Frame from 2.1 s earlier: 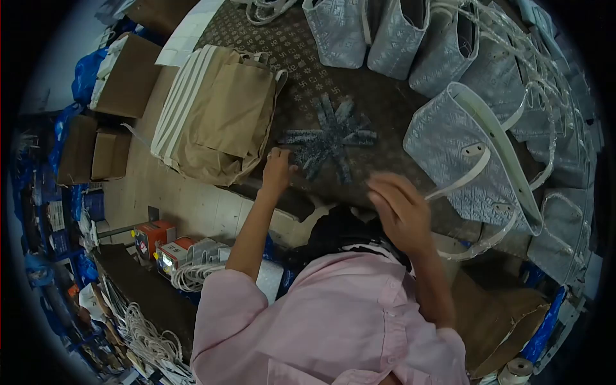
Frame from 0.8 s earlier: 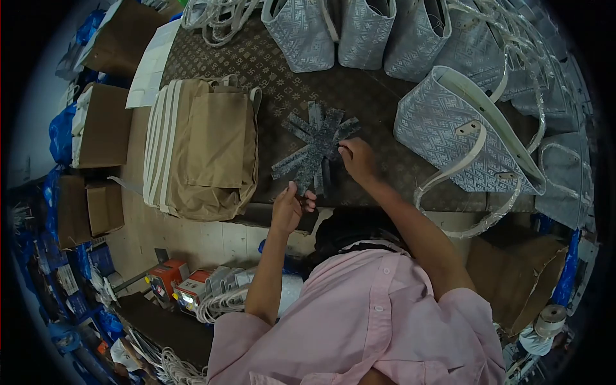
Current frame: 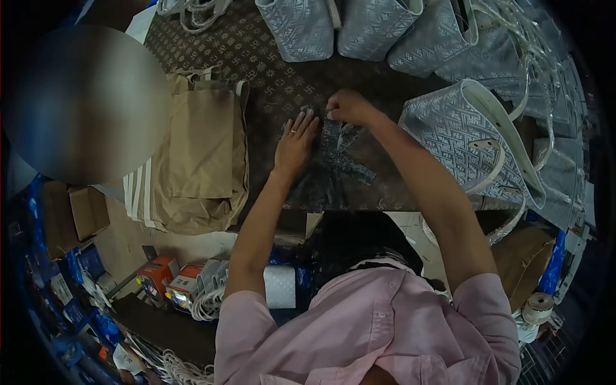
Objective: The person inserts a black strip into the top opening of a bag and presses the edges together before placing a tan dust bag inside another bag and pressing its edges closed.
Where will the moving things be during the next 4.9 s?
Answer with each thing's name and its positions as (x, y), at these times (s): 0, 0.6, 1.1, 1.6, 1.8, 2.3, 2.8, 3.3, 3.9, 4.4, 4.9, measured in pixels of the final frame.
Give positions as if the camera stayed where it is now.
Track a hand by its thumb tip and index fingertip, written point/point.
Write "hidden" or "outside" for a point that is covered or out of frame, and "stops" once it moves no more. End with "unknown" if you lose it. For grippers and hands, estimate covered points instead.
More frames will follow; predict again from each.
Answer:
black speckled strip: (330, 149) (467, 232) (519, 266) (516, 261) (508, 265) (518, 278) (560, 210) (564, 183) (535, 166) (519, 167) (516, 165)
black speckled strip: hidden hidden hidden hidden hidden hidden hidden (572, 141) (514, 118) (484, 105) (489, 109)
left hand: (312, 135)/(315, 119) (302, 127)/(303, 109) (411, 78)/(410, 70) (294, 90)/(288, 92) (523, 226)/(517, 203) (525, 261)/(509, 275) unknown
right hand: (329, 116)/(330, 111) (492, 246)/(496, 243) (515, 299)/(517, 290) (529, 282)/(530, 273) (537, 267)/(538, 253) (526, 282)/(543, 275) (556, 238)/(563, 228) (555, 214)/(560, 200) (547, 202)/(547, 199) (531, 196)/(539, 193) (528, 194)/(535, 189)

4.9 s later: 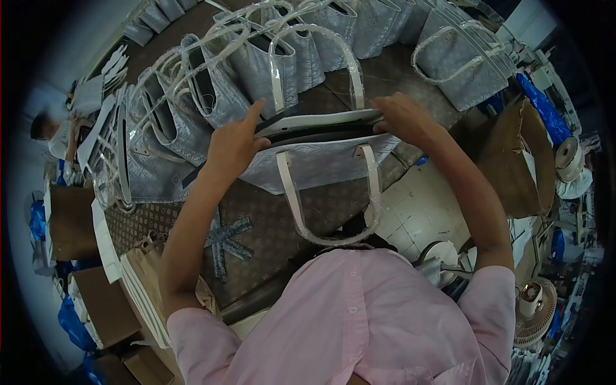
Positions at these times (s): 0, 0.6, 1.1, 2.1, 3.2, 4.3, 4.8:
black speckled strip: (321, 134) (317, 127) (320, 126) (325, 113) (318, 155) (328, 169) (324, 168)
black speckled strip: (238, 144) (240, 136) (242, 130) hidden hidden hidden hidden
silver patterned tote bag: (321, 156) (320, 154) (321, 154) (328, 149) (325, 181) (332, 185) (328, 178)
left hand: (266, 145)/(260, 102) (267, 136)/(255, 122) (263, 129)/(251, 121) (279, 123)/(283, 115) (276, 161)/(278, 160) (277, 176)/(286, 170) (277, 177)/(283, 176)
right hand: (379, 128)/(383, 115) (375, 123)/(381, 111) (376, 116)/(377, 103) (373, 109)/(365, 105) (373, 151)/(371, 145) (377, 165)/(374, 169) (380, 170)/(372, 162)

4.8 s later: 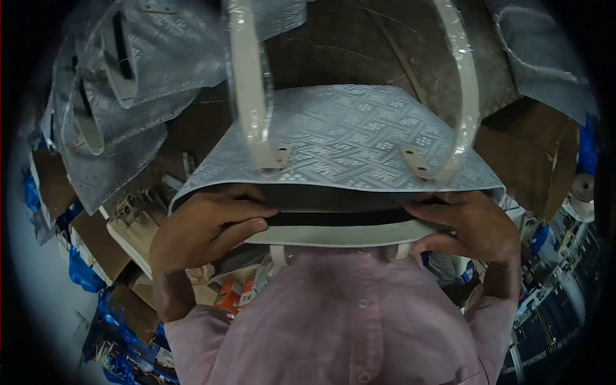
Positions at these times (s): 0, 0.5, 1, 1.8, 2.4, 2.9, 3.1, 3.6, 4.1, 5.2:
black speckled strip: (339, 218) (358, 219) (342, 221) hidden hidden hidden hidden hidden hidden hidden
silver patterned tote bag: (339, 154) (349, 157) (346, 164) (348, 158) (339, 176) (351, 181) (401, 191) hidden (540, 48) (517, 38)
left hand: (260, 230)/(269, 213) (267, 228)/(276, 211) (257, 235)/(267, 216) (329, 217)/(332, 208) (292, 249)/(283, 236) (286, 261)/(274, 248) (352, 239)/(328, 219) unknown
right hand: (420, 252)/(414, 205) (423, 247)/(415, 207) (418, 240)/(405, 213) (393, 224)/(401, 216) (422, 236)/(428, 222) (431, 235)/(436, 231) (465, 252)/(469, 249) (589, 194)/(592, 194) (570, 86)/(570, 89) (297, 217)/(289, 202)

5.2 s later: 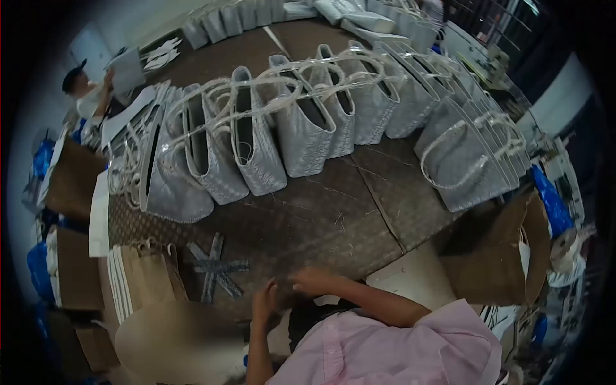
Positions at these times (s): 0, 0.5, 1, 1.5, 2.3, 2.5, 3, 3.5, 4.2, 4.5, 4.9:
tan dust bag with white trim: (154, 279) (154, 279) (154, 279) (165, 283) (194, 246) (231, 215) (406, 256) (490, 267) (521, 214) (508, 219) (524, 207)
left hand: (277, 287)/(276, 280) (283, 301)/(280, 296) (205, 348)/(204, 344) (141, 340)/(142, 341) (156, 317)/(144, 315) (154, 314)/(149, 311) (465, 258)/(463, 233) (536, 251)/(540, 251) (528, 202)/(526, 201) (533, 192)/(535, 196) (540, 200)/(534, 196)
right hand: (297, 288)/(292, 279) (295, 300)/(293, 294) (282, 301)/(277, 296) (146, 333)/(144, 322) (137, 301)/(123, 287) (357, 294)/(341, 227) (504, 310)/(492, 280) (525, 291)/(514, 275) (554, 233)/(558, 227) (549, 228)/(551, 220) (546, 215)/(545, 215)

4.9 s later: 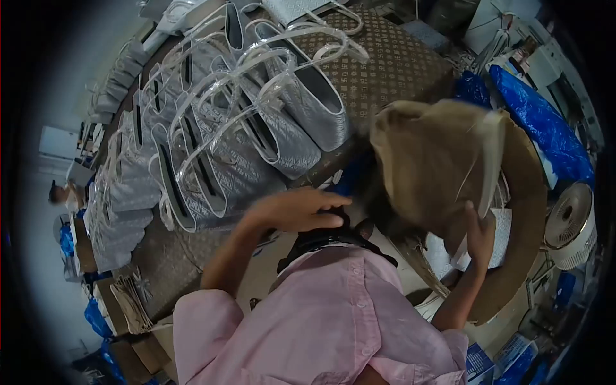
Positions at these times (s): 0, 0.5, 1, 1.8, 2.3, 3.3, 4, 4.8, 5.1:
tan dust bag with white trim: (438, 168) (425, 157) (410, 177) (372, 88) (417, 9) (381, 30) (386, 28) (392, 23) (389, 23)
silver patterned tote bag: (308, 96) (308, 96) (319, 100) (318, 81) (390, 51) (354, 93) (351, 64) (372, 61) (363, 59)
left hand: (345, 214)/(350, 195) (339, 119)/(345, 103) (336, 122)/(353, 114) (285, 67)/(288, 48) (382, 13)/(376, 10) (350, 34)/(354, 14) (334, 26)/(333, 15) (374, 18)/(374, 17) (361, 14)/(357, 14)
right hand: (460, 210)/(460, 207) (448, 166)/(469, 139) (419, 188)/(441, 166) (345, 61)/(349, 58) (441, 26)/(436, 20) (410, 13)/(397, 6) (398, 3)/outside outside outside

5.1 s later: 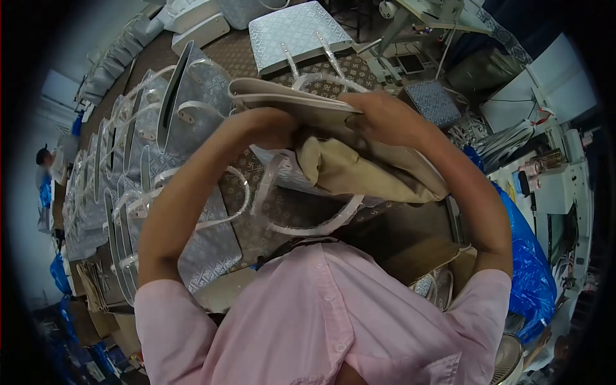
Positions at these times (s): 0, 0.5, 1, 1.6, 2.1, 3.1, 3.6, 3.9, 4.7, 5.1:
tan dust bag with white trim: (346, 149) (337, 127) (300, 158) (270, 160) (237, 153) (240, 174) (241, 178) (241, 178) (246, 184) (251, 190)
silver patterned tote bag: (303, 178) (328, 177) (300, 198) (270, 194) (234, 167) (245, 175) (243, 178) (244, 178) (252, 184) (255, 199)
left hand: (296, 144)/(297, 135) (342, 153)/(343, 150) (328, 203)/(314, 201) (237, 150)/(227, 127) (237, 162)/(227, 133) (235, 189)/(229, 154) (236, 191)/(231, 158) unknown
right hand: (350, 124)/(339, 107) (341, 115)/(333, 107) (318, 138)/(320, 131) (285, 180)/(283, 156) (226, 163)/(221, 143) (234, 180)/(238, 175) (240, 185)/(240, 177) (238, 188)/(239, 180) (234, 196)/(232, 182) (233, 197)/(228, 176)

